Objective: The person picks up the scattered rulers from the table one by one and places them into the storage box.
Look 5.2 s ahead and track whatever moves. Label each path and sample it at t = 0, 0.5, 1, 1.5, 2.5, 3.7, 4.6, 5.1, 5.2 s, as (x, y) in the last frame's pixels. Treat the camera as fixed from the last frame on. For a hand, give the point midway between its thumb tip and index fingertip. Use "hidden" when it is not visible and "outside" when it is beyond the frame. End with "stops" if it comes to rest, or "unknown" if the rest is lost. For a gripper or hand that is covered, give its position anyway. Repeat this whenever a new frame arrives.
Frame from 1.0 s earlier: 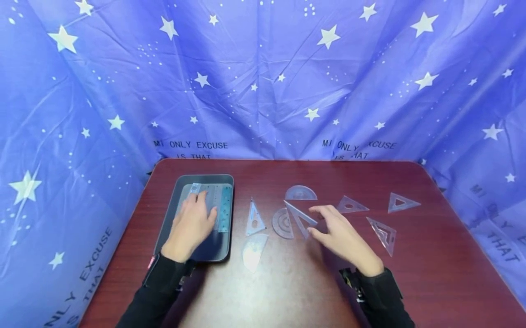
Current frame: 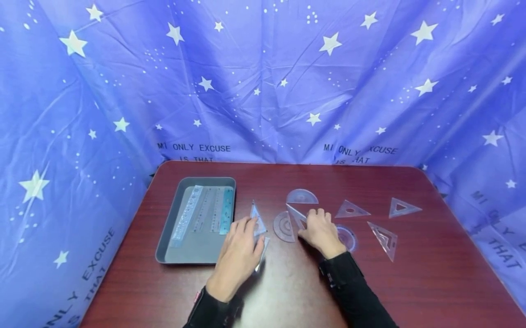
clear long triangle ruler: (298, 218) (303, 219) (293, 220) (279, 227) (253, 218) (195, 209) (194, 213) stops
left hand: (263, 228) (268, 230) (277, 231) (287, 230) (257, 218) (192, 211) (217, 193) (264, 211) (266, 213)
right hand: (311, 228) (314, 231) (303, 229) (290, 236) (299, 235) (321, 256) stops

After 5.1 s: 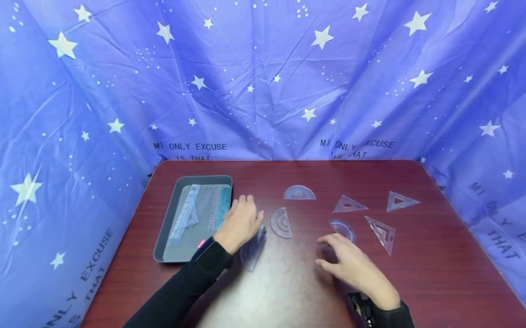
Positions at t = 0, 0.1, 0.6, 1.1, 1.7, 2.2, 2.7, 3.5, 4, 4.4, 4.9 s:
clear narrow triangle ruler with round hole: (252, 213) (252, 213) (253, 208) (259, 208) (244, 184) (202, 190) (193, 207) (191, 214) stops
left hand: (259, 209) (262, 211) (260, 217) (263, 212) (250, 190) (208, 193) (202, 205) (225, 196) (248, 211) (259, 219) (264, 222)
right hand: (320, 254) (320, 255) (320, 256) (321, 256) (326, 252) (338, 231) (346, 216) (350, 202) (345, 203) stops

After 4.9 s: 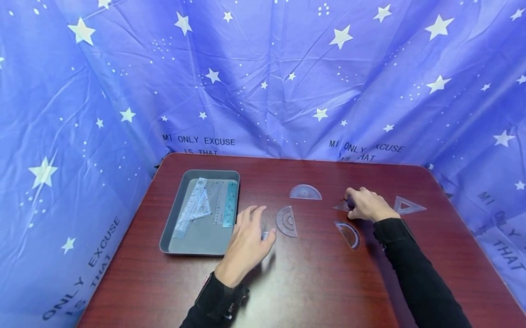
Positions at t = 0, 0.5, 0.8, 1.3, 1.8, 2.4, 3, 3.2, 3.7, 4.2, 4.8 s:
clear small triangle ruler with round hole: (345, 205) (345, 205) (345, 202) (327, 204) (307, 215) (302, 212) (276, 200) (255, 194) (218, 195) stops
left hand: (273, 219) (274, 221) (282, 222) (300, 219) (310, 218) (306, 220) (270, 196) (250, 190) (222, 186) (224, 190) (220, 190)
right hand: (352, 207) (353, 207) (352, 205) (336, 204) (315, 218) (311, 222) (332, 219) (345, 228) (366, 246) (375, 255) (385, 258)

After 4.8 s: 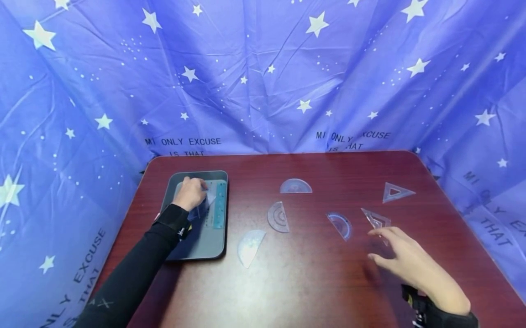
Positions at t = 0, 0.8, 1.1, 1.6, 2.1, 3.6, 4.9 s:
clear long triangle ruler with triangular cutout: (377, 221) (377, 221) (374, 221) (374, 221) (373, 222) (304, 212) (289, 213)
left hand: (207, 191) (228, 185) (243, 192) (261, 206) (265, 209) (305, 211) (287, 213)
right hand: (374, 247) (383, 220) (380, 221) (382, 223) (379, 222) (310, 212) (303, 215)

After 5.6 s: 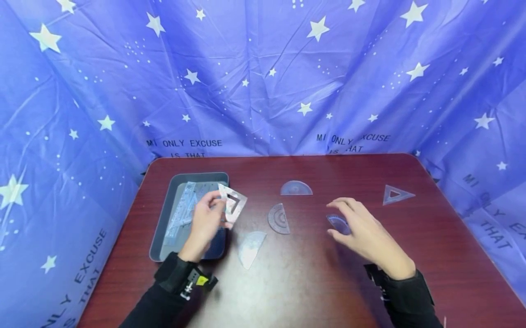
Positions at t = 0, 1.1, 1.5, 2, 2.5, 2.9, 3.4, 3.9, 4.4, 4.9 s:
clear long triangle ruler with triangular cutout: (233, 203) (210, 212) (212, 213) (212, 215) (211, 215) stops
left hand: (228, 199) (212, 206) (211, 207) (216, 202) (230, 192) (242, 204) (250, 216) (261, 223) (262, 223) (267, 226)
right hand: (333, 219) (354, 230) (354, 232) (356, 230) (360, 226) (370, 218) (388, 199) (398, 193) stops

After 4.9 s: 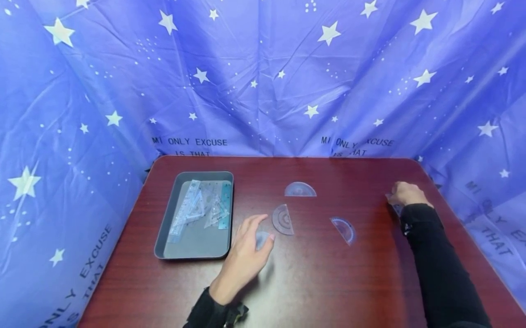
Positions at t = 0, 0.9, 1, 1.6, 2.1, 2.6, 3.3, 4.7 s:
clear wide triangle ruler with triangular cutout: (394, 200) (396, 203) (396, 202) (358, 181) (308, 206) (290, 217) (284, 216) (203, 203)
left hand: (274, 227) (274, 228) (274, 228) (277, 224) (285, 219) (290, 222) (279, 219) (198, 199)
right hand: (398, 198) (396, 204) (396, 203) (356, 186) (310, 212) (292, 225) (296, 216) (362, 231)

